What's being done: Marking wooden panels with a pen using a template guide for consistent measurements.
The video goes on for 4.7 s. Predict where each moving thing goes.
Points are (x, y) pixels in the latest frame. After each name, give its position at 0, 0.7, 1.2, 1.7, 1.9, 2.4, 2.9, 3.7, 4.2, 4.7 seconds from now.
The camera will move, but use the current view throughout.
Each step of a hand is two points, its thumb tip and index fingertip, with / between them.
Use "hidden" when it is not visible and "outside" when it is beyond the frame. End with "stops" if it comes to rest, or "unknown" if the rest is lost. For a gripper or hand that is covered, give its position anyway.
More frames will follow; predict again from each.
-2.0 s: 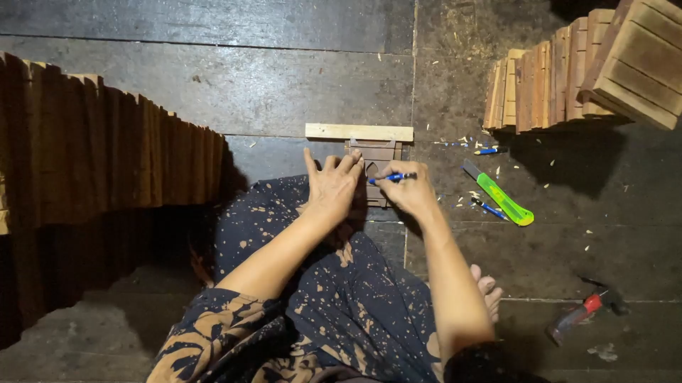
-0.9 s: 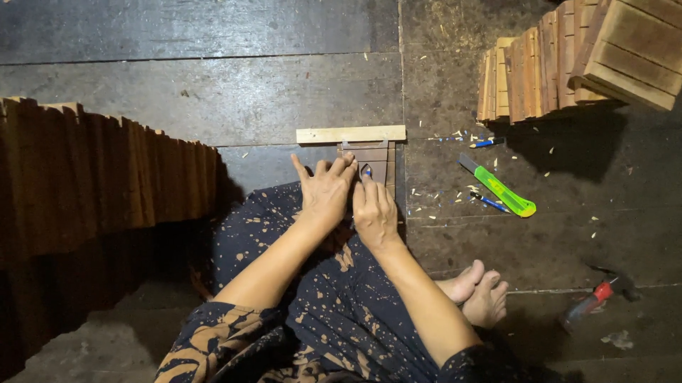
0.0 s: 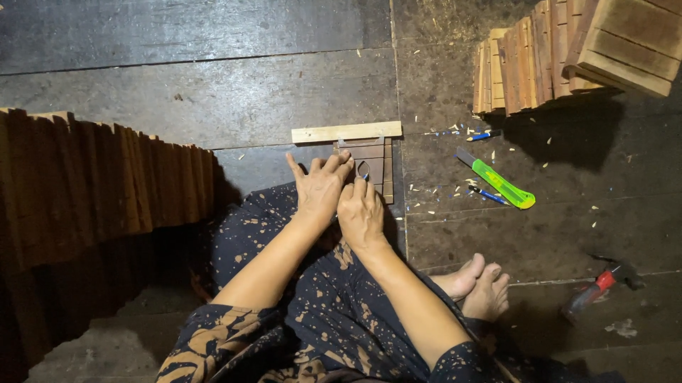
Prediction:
blue pencil: (367, 179) (369, 153) (370, 138) (378, 145) (375, 143) (399, 242) (373, 241) (380, 242) (371, 205) (409, 199)
brown template with cutout: (364, 169) (364, 169) (364, 169) (364, 169) (364, 169) (364, 169) (364, 169) (364, 169) (370, 175) (414, 175)
left hand: (343, 179)/(351, 165) (338, 183)/(351, 165) (346, 191)/(351, 162) (345, 189)/(350, 162) (346, 190)/(349, 161) (346, 193)/(350, 164) (345, 194)/(350, 164) (347, 198)/(350, 167) (350, 194)/(354, 162) (381, 183)/(350, 146)
right hand: (355, 185)/(351, 195) (363, 183)/(358, 182) (365, 166)/(369, 163) (366, 163)/(364, 157) (374, 161)/(368, 161) (388, 226)/(379, 222) (364, 220)/(354, 218) (374, 217)/(367, 215) (377, 208)/(372, 179) (406, 204)/(413, 187)

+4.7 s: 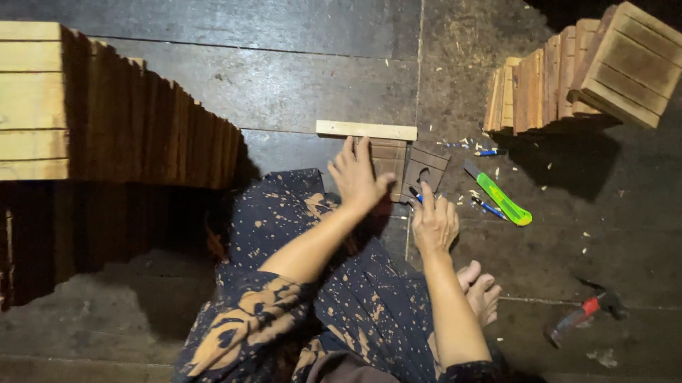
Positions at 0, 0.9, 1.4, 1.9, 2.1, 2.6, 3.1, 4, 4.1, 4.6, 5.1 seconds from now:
blue pencil: (418, 196) (446, 191) (447, 187) (476, 196) (594, 160) outside (504, 191) (399, 194) (419, 198) (469, 179) (396, 194)
brown template with cutout: (425, 173) (460, 170) (460, 170) (460, 170) (460, 170) (460, 170) (460, 170) (460, 170) (460, 170) (470, 171) (397, 169)
grooved wooden panel: (379, 170) outside outside outside hidden hidden hidden hidden hidden hidden hidden
grooved wooden panel: (635, 64) (635, 64) (635, 64) (635, 64) (635, 64) outside (472, 139) (396, 163) stops
left hand: (393, 177)/(368, 138) (133, 364)/(32, 249) outside (137, 255)/(88, 228) (333, 196)/(336, 163) (382, 172)/(390, 147) (381, 156)/(382, 143) (378, 168)/(369, 140) (378, 168)/(370, 141) (376, 159)/(370, 140) (370, 167)/(370, 148)
right hand: (415, 201)/(423, 184) (436, 193)/(452, 183) (438, 192)/(453, 179) (465, 185)/(489, 172) (584, 139)/(639, 125) (627, 73)/outside (448, 184)/(506, 155) (382, 200)/(412, 174) (391, 195)/(428, 173) (442, 187)/(481, 173) (379, 194)/(412, 171)

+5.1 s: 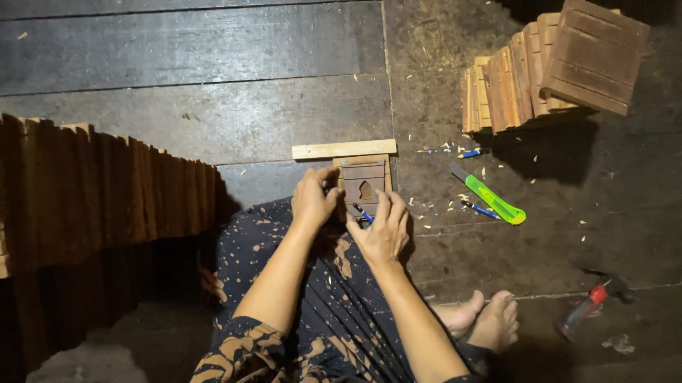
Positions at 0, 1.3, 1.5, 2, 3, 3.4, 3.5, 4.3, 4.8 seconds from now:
blue pencil: (364, 215) (384, 219) (386, 217) (439, 201) (403, 180) (406, 243) (415, 217) (399, 252) (348, 234)
left hand: (338, 191)/(336, 173) (345, 226)/(340, 162) (351, 225)/(340, 161) (365, 214)/(363, 174) (362, 212)/(355, 168) (360, 212)/(354, 168) (362, 212)/(354, 167) (362, 209)/(356, 166) (343, 146)/(347, 145)
right hand: (349, 217)/(376, 191) (370, 214)/(381, 193) (373, 214)/(383, 194) (465, 183)/(431, 186) (386, 171)/(386, 166) (389, 230)/(387, 229) (395, 204)/(395, 202) (381, 245)/(380, 246) (343, 205)/(345, 210)

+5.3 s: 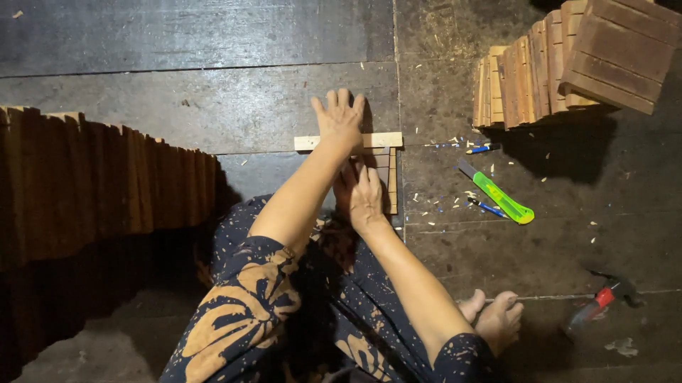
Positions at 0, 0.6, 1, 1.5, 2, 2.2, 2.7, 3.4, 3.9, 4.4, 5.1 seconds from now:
blue pencil: (344, 251) (340, 259) (404, 204) (374, 169) (375, 167) (376, 162) (387, 142) (412, 202) (382, 210) stops
left hand: (352, 129)/(355, 106) (357, 140)/(363, 99) (356, 169)/(352, 161) (337, 201)/(349, 175) (339, 203)/(351, 175) (342, 205)/(350, 174) (349, 210)/(349, 174) (340, 204)/(351, 175) (351, 210)/(350, 175) (351, 207)/(349, 175) (346, 202)/(350, 174)
right hand: (338, 178)/(335, 170) (346, 233)/(347, 241) (387, 194)/(387, 191) (355, 167)/(357, 163) (355, 167)/(356, 162) (357, 164)/(358, 159) (373, 153)/(372, 145) (393, 192)/(395, 190) (370, 197)/(368, 196) (370, 201)/(365, 202) (370, 202)/(368, 202)

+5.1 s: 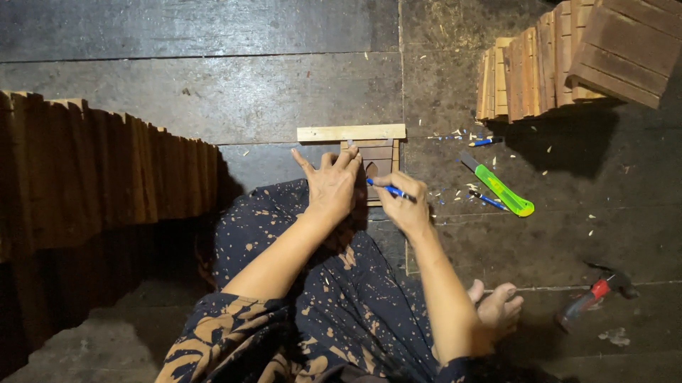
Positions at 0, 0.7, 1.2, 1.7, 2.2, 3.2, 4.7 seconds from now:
blue pencil: (391, 189) (382, 202) (377, 173) (380, 177) (379, 179) hidden (389, 233)
right hand: (377, 186)/(375, 185) (380, 191)/(371, 184) (367, 179)/(366, 177) (368, 179)/(368, 182) (370, 184)/(367, 188) (373, 169)/(370, 163) (377, 215)/(370, 213)

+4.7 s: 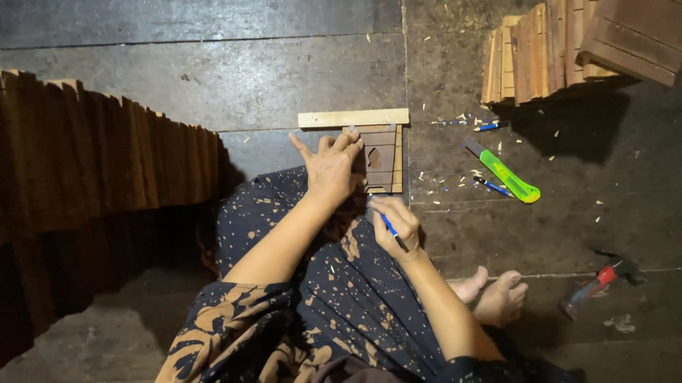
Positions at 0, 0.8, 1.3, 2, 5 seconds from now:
blue pencil: (389, 224) (386, 230) (394, 215) (439, 189) (439, 185)
brown template with cutout: (374, 160) (374, 160) (374, 160) (443, 167) (441, 173)
left hand: (357, 181)/(359, 149) (360, 182)/(360, 149) (360, 180)/(363, 145) (389, 169)/(363, 131) (158, 118)/(197, 99)
right hand: (377, 206)/(370, 204) (377, 207)/(368, 206) (398, 202)/(396, 201) (432, 200)/(441, 176) (441, 196)/(438, 179)

